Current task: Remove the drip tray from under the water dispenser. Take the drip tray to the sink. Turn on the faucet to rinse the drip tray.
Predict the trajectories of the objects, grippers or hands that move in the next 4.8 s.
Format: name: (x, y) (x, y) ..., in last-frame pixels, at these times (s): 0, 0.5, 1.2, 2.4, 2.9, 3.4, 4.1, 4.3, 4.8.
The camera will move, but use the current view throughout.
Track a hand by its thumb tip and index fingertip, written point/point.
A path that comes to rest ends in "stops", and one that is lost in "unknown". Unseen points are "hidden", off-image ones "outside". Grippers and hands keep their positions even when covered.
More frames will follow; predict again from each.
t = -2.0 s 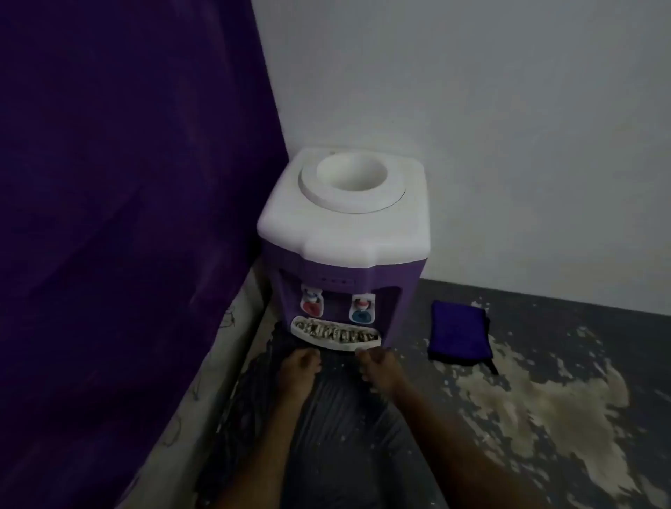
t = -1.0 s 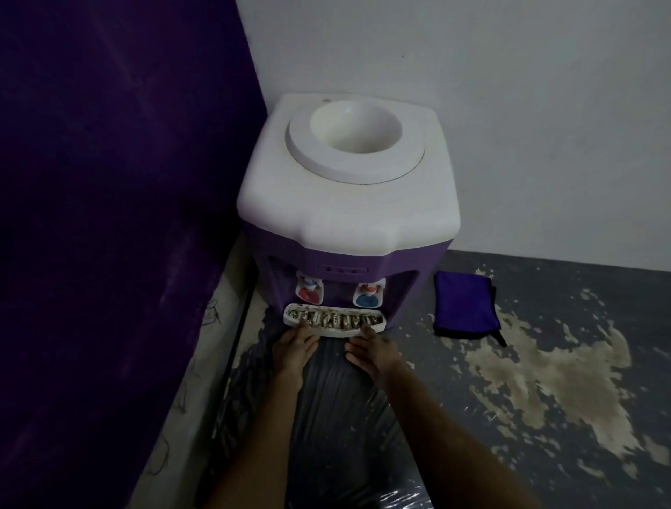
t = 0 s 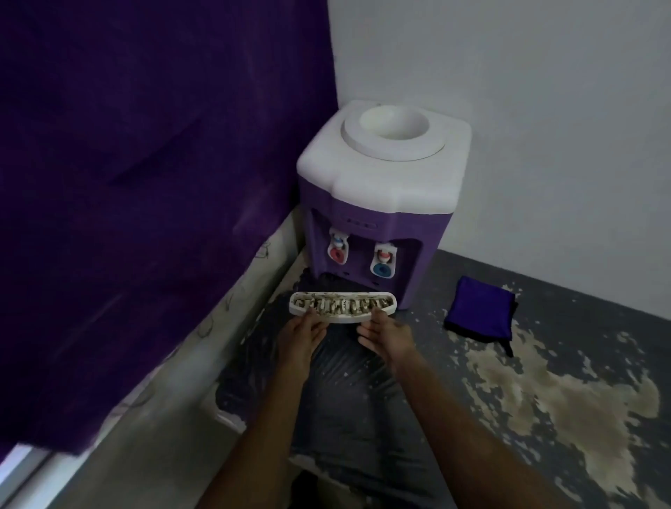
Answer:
white slotted drip tray: (343, 306) (263, 363) outside hidden hidden hidden hidden hidden hidden
left hand: (314, 311)/(321, 314) (229, 387)/(236, 384) outside unknown
right hand: (372, 310)/(366, 320) (299, 350)/(297, 357) outside unknown

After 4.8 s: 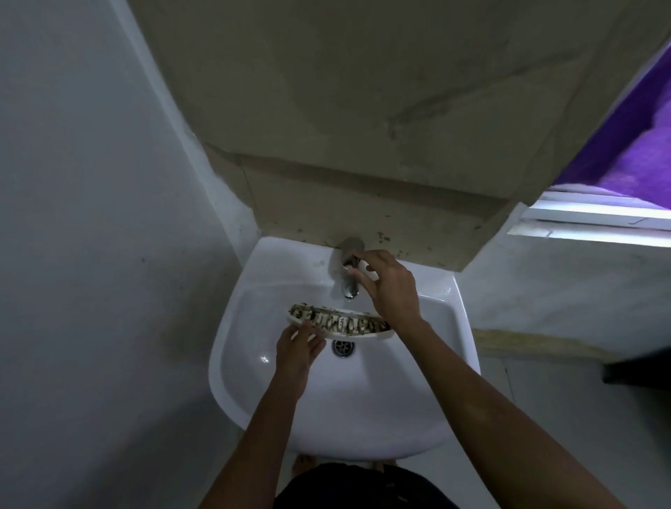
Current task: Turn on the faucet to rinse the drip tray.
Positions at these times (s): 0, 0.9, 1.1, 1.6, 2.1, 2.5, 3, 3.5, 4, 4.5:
white slotted drip tray: (343, 323) (345, 316) (347, 315) (341, 317) (341, 315) (344, 311) (340, 313) (340, 317) (334, 315) (325, 315)
left hand: (309, 324)/(309, 322) (316, 321)/(315, 322) (324, 318)/(318, 320) (339, 306)/(298, 315) (342, 312)/(301, 306) (329, 312)/(301, 298) (326, 311)/(301, 304) (337, 316)/(297, 305) (335, 315)/(288, 303) (339, 314)/(289, 296)
right hand: (351, 266)/(357, 254) (364, 311)/(393, 298) (352, 312)/(384, 305) (348, 304)/(382, 302) (344, 312)/(380, 299) (351, 310)/(381, 299) (350, 315)/(379, 298) (359, 311)/(374, 301) (359, 308)/(369, 303) (354, 308)/(360, 305)

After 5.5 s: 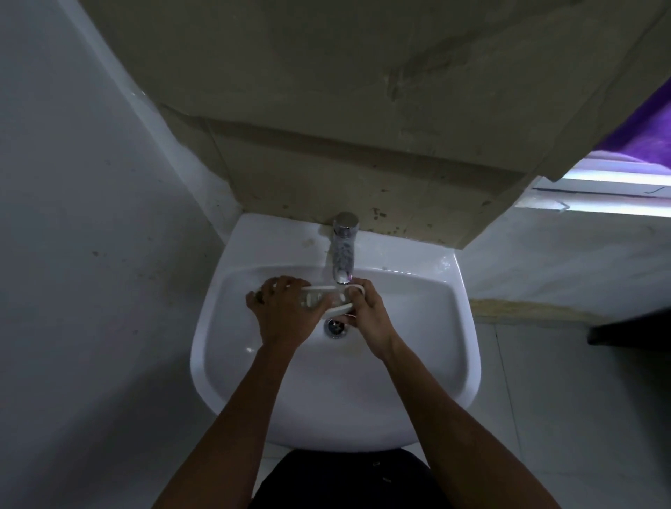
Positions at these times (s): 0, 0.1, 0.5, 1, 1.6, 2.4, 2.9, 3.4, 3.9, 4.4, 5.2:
white slotted drip tray: (311, 300) (318, 301) (319, 299) (309, 305) (303, 305) (335, 302) (344, 297) (356, 298) (356, 299) (364, 298) (362, 298)
left hand: (330, 296)/(304, 293) (318, 295)/(295, 285) (316, 299)/(288, 282) (300, 303)/(281, 291) (287, 301)/(268, 286) (303, 292)/(296, 290) (323, 295)/(307, 283) (328, 291)/(316, 290) (321, 291)/(318, 293) (327, 293)/(328, 283) (331, 288)/(324, 283)
right hand: (352, 287)/(344, 287) (360, 288)/(351, 288) (364, 292)/(353, 288) (352, 291)/(341, 285) (347, 292)/(338, 291) (357, 294)/(368, 283) (358, 295)/(379, 287) (375, 293)/(392, 285) (376, 294)/(392, 285) (384, 296)/(402, 288) (373, 293)/(401, 286)

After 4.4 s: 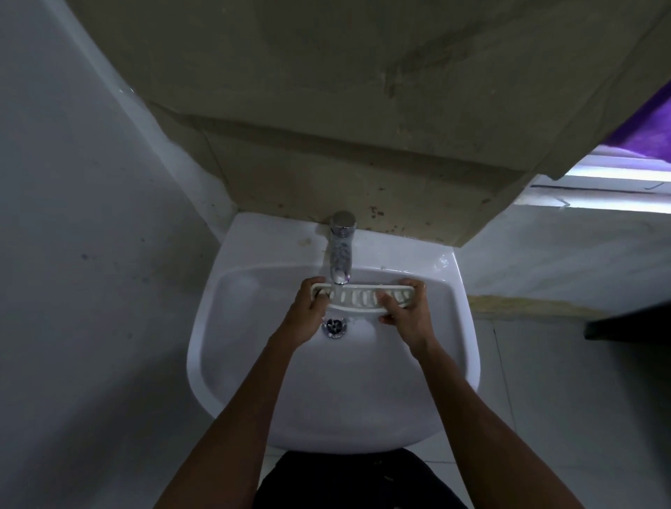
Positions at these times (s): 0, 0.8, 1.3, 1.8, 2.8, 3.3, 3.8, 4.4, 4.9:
white slotted drip tray: (362, 298) (360, 298) (365, 302) (372, 309) (374, 305) (352, 304) (351, 294) (349, 294) (336, 293)
left hand: (325, 293)/(325, 283) (328, 288)/(322, 283) (322, 295)/(329, 286) (325, 298)/(334, 292) (325, 294)/(331, 288) (311, 295)/(315, 296) (338, 309)/(314, 281) (305, 302)/(292, 276) (278, 289)/(288, 293)
right hand: (382, 295)/(400, 287) (372, 293)/(399, 285) (377, 298)/(405, 290) (383, 305)/(412, 295) (394, 297)/(413, 292) (384, 289)/(389, 290) (365, 288)/(387, 281) (363, 309)/(388, 277) (365, 284)/(376, 290)

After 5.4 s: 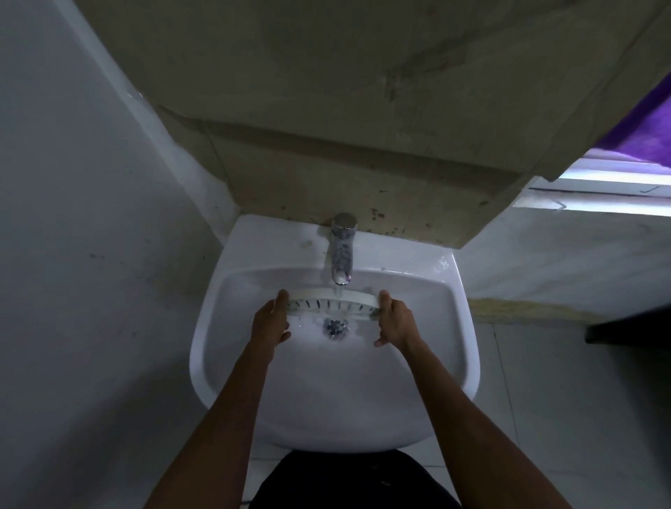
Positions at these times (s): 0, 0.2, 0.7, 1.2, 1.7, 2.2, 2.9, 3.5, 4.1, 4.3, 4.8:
white slotted drip tray: (332, 304) (332, 305) (340, 301) (339, 306) (342, 304) (340, 305) (332, 304) (325, 302) (339, 301) (348, 301) (351, 304)
left hand: (282, 289)/(287, 304) (288, 295)/(295, 311) (293, 291)/(298, 285) (296, 294)/(304, 292) (296, 295)/(304, 292) (286, 293)/(302, 298) (278, 286)/(294, 299) (268, 284)/(280, 293) (293, 293)/(294, 288) (299, 297)/(304, 293) (301, 297)/(307, 295)
right hand: (381, 294)/(377, 311) (372, 293)/(369, 304) (387, 289)/(380, 286) (388, 293)/(376, 291) (384, 289)/(383, 286) (392, 288)/(378, 292) (380, 289)/(369, 291) (375, 298)/(361, 297) (387, 296)/(379, 294) (399, 289)/(391, 288) (402, 294)/(394, 293)

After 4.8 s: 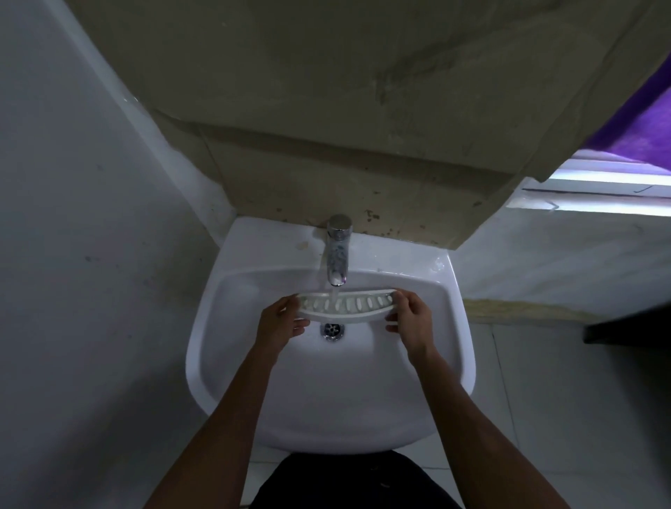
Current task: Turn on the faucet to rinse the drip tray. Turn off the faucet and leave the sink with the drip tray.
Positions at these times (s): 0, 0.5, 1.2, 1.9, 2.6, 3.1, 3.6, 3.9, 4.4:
white slotted drip tray: (347, 305) (338, 314) (334, 306) (330, 305) (328, 305) (332, 305) (334, 311) (334, 313) (338, 318)
chrome faucet lever handle: (339, 226) (339, 226) (339, 226) (338, 228) (337, 240) stops
left hand: (297, 299)/(303, 297) (302, 310)/(300, 306) (292, 302)/(292, 291) (286, 301)/(285, 287) (284, 301)/(284, 286) (284, 300)/(285, 287) (296, 317)/(292, 303) (291, 301)/(290, 310) (289, 299)/(290, 332)
right hand: (398, 295)/(390, 294) (385, 322)/(375, 307) (382, 307)/(378, 291) (351, 250)/(346, 226) (374, 307)/(371, 279) (370, 316)/(372, 288) (376, 317)/(378, 295) (378, 304)/(375, 313) (381, 298)/(385, 332)

